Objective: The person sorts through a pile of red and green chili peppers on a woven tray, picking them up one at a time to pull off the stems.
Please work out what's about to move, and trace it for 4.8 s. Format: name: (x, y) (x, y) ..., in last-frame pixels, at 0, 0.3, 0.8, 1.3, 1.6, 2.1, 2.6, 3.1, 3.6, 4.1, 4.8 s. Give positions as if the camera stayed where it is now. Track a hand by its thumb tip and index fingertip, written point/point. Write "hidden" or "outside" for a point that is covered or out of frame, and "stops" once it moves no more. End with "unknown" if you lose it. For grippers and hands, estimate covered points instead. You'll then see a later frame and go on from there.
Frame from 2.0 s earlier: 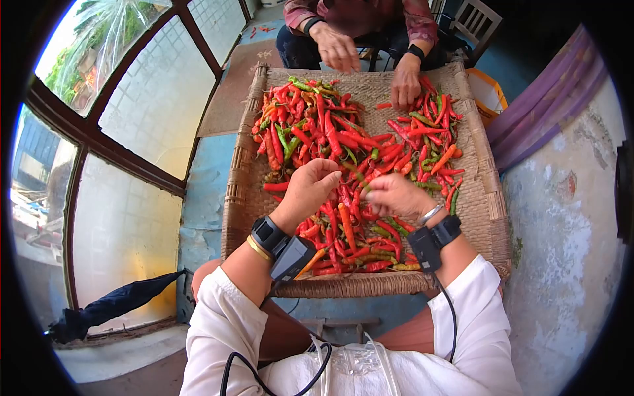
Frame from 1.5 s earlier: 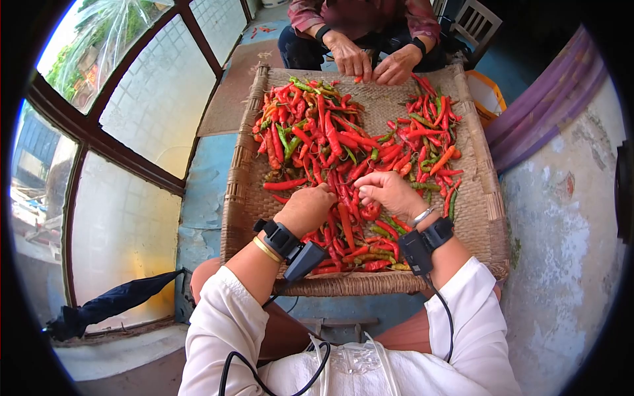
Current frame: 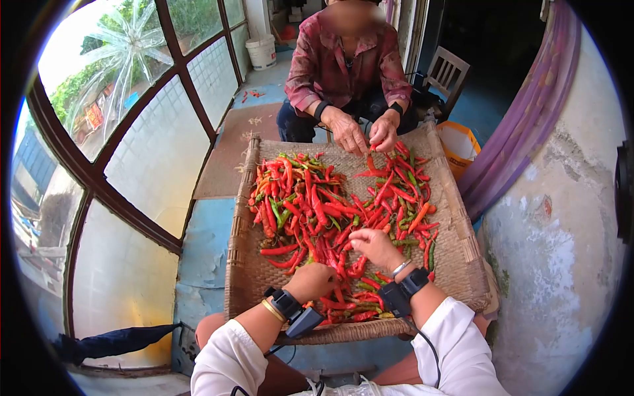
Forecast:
red chili: hidden hidden hidden hidden hidden hidden (329, 255) (336, 248) (384, 189) hidden hidden
yellow-green chili: hidden hidden hidden hidden hidden hidden hidden (334, 258) (333, 268) (331, 263) (364, 206)
left hand: (334, 285)/(333, 278) (341, 266)/(337, 248) (340, 274)/(339, 244) (318, 259)/(314, 245) (314, 260)/(306, 242) (319, 265)/(314, 247) (326, 267)/(324, 253) (339, 257)/(342, 251) (326, 263)/(323, 257) (329, 270)/(331, 263) (327, 275)/(327, 267)
right hand: (352, 242)/(350, 237) (340, 260)/(334, 254) (344, 259)/(343, 260) (386, 216)/(380, 214) (366, 231)/(360, 230) (356, 238)/(351, 238) (339, 259)/(335, 254) (344, 252)/(339, 249) (395, 203)/(391, 195) (336, 267)/(335, 260) (356, 249)/(352, 242)

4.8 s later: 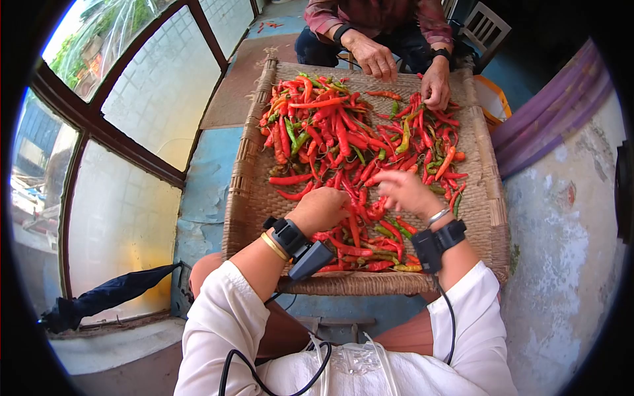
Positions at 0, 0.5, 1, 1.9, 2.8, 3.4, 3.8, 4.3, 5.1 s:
long red chili: hidden hidden hidden (350, 206) (351, 205) (395, 152) hidden hidden hidden
long orange-red chili: (354, 228) (354, 228) (354, 228) (354, 228) (354, 228) (354, 228) (361, 202) (406, 156) (395, 134)
left hand: (344, 215)/(345, 205) (347, 215)/(351, 203) (358, 184)/(359, 180) (343, 212)/(343, 205) (341, 209)/(344, 202) (348, 213)/(347, 207) (359, 194)/(357, 192) (352, 189)/(349, 187) (335, 204)/(337, 192)
right hand: (381, 186)/(377, 178) (362, 202)/(362, 205) (367, 206)/(365, 204) (360, 222)/(355, 213) (360, 214)/(356, 208) (424, 158)/(419, 149) (362, 211)/(358, 201) (422, 142)/(414, 136) (358, 206)/(355, 191)

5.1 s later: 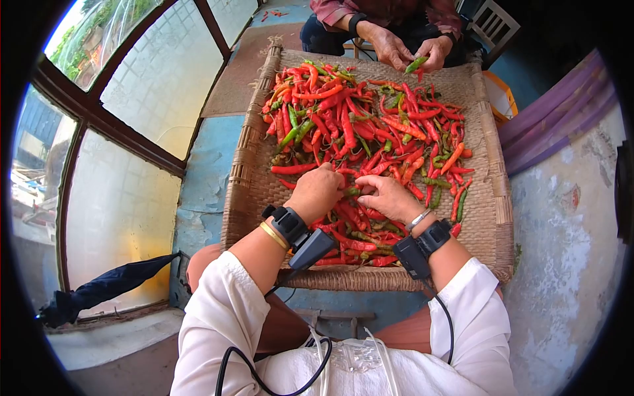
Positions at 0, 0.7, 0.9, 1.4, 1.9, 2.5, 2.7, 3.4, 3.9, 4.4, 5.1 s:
short green chili: (352, 191) (343, 116) (343, 116) (343, 116) (343, 116) (343, 116) (343, 116) hidden hidden hidden hidden
long red chili: hidden hidden hidden hidden hidden (369, 180) (365, 187) (339, 115) (339, 115) (337, 121) (341, 142)
bunch of red and green chilies: (319, 107) (319, 107) (319, 107) (319, 107) (319, 107) (319, 107) (319, 107) (319, 107) (319, 107) (320, 106) (336, 121)
left hand: (338, 196)/(340, 183) (342, 191)/(341, 173) (342, 197)/(341, 183) (336, 174)/(330, 166) (306, 181)/(296, 177) (360, 196)/(356, 184) (357, 203)/(352, 192) (345, 179)/(338, 154) (353, 182)/(351, 168) (300, 91)/(278, 76) (328, 153)/(325, 135)
right hand: (362, 199)/(359, 183) (409, 153)/(405, 146) (372, 179)/(369, 170) (400, 156)/(396, 154) (395, 160)/(387, 155) (363, 188)/(361, 184) (379, 170)/(378, 177) (371, 172)/(366, 165) (354, 112)/(362, 97) (349, 96)/(360, 91) (353, 145)/(357, 136)

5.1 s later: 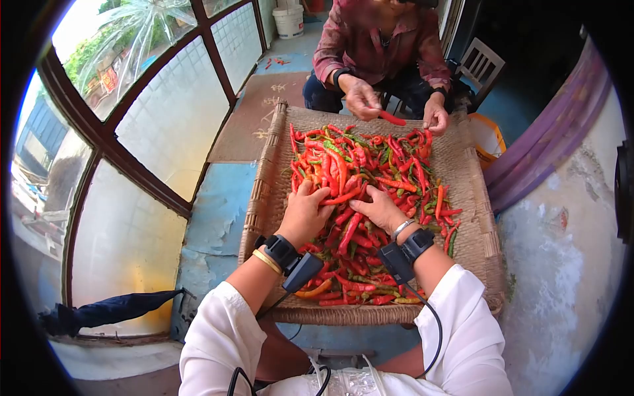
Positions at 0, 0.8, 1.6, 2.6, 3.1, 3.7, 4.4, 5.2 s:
bright red chili: hidden (359, 235) (398, 211) hidden hidden hidden hidden hidden
small olive green chili: hidden hidden hidden (351, 238) (373, 244) hidden hidden hidden
left hand: (331, 208)/(328, 192) (346, 241)/(343, 235) (346, 236)/(340, 234) (342, 244)/(336, 236) (354, 256)/(353, 248) (341, 230)/(339, 224) (356, 242)/(354, 234) (366, 263)/(358, 263)
right hand: (352, 201)/(356, 192) (368, 248)/(371, 229) (407, 237)/(406, 236) (373, 255)/(374, 240) (388, 241)/(386, 240) (373, 257)/(370, 242) (375, 258)/(378, 251) (383, 239)/(382, 242)

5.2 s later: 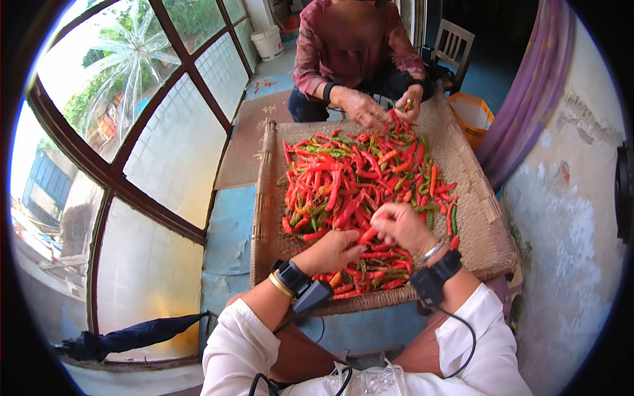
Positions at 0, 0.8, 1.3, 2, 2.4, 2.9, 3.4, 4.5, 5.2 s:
tapered red chili: hidden hidden (383, 210) (367, 211) (367, 211) hidden hidden hidden hidden
thick red chili: hidden hidden hidden hidden (357, 233) (352, 221) (365, 213) (407, 175) (407, 175)
dark green chili: hidden hidden hidden hidden hidden hidden hidden (358, 217) (396, 190)
left hand: (364, 249)/(357, 250) (341, 229)/(340, 208) (366, 250)/(371, 231) (349, 234)/(347, 222) (350, 234)/(350, 227) (356, 225)/(338, 197) (339, 212)/(341, 210) (340, 221)/(340, 216) (337, 246)/(333, 235)
right hand: (374, 222)/(374, 226) (375, 220)/(369, 220) (372, 218)/(365, 221) (385, 207)/(378, 210) (369, 233)/(361, 227) (367, 230)/(358, 218) (382, 216)/(376, 213) (369, 226)/(366, 210) (389, 202)/(385, 197)

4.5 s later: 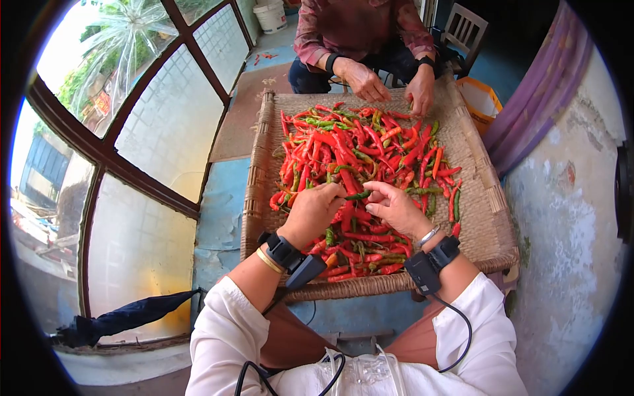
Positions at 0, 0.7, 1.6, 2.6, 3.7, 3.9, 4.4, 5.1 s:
dark green chili: (358, 196) (400, 169) stops
curved light green chili: hidden hidden hidden (356, 216) (307, 160) stops
large red chili: hidden hidden hidden hidden (353, 209) (362, 215) (374, 224) hidden
left hand: (338, 199)/(338, 194) (334, 226)/(329, 214) (353, 202)/(352, 192) (354, 205)/(358, 198) (354, 228)/(358, 217) (358, 220)/(366, 209) (352, 218)/(359, 200) (348, 227)/(349, 202)
right hand: (369, 206)/(366, 189) (392, 182)/(387, 176) (362, 220)/(362, 225) (361, 214)/(356, 207) (372, 201)/(365, 203) (366, 212)/(361, 208) (389, 237)/(382, 232) (371, 219)/(367, 204)

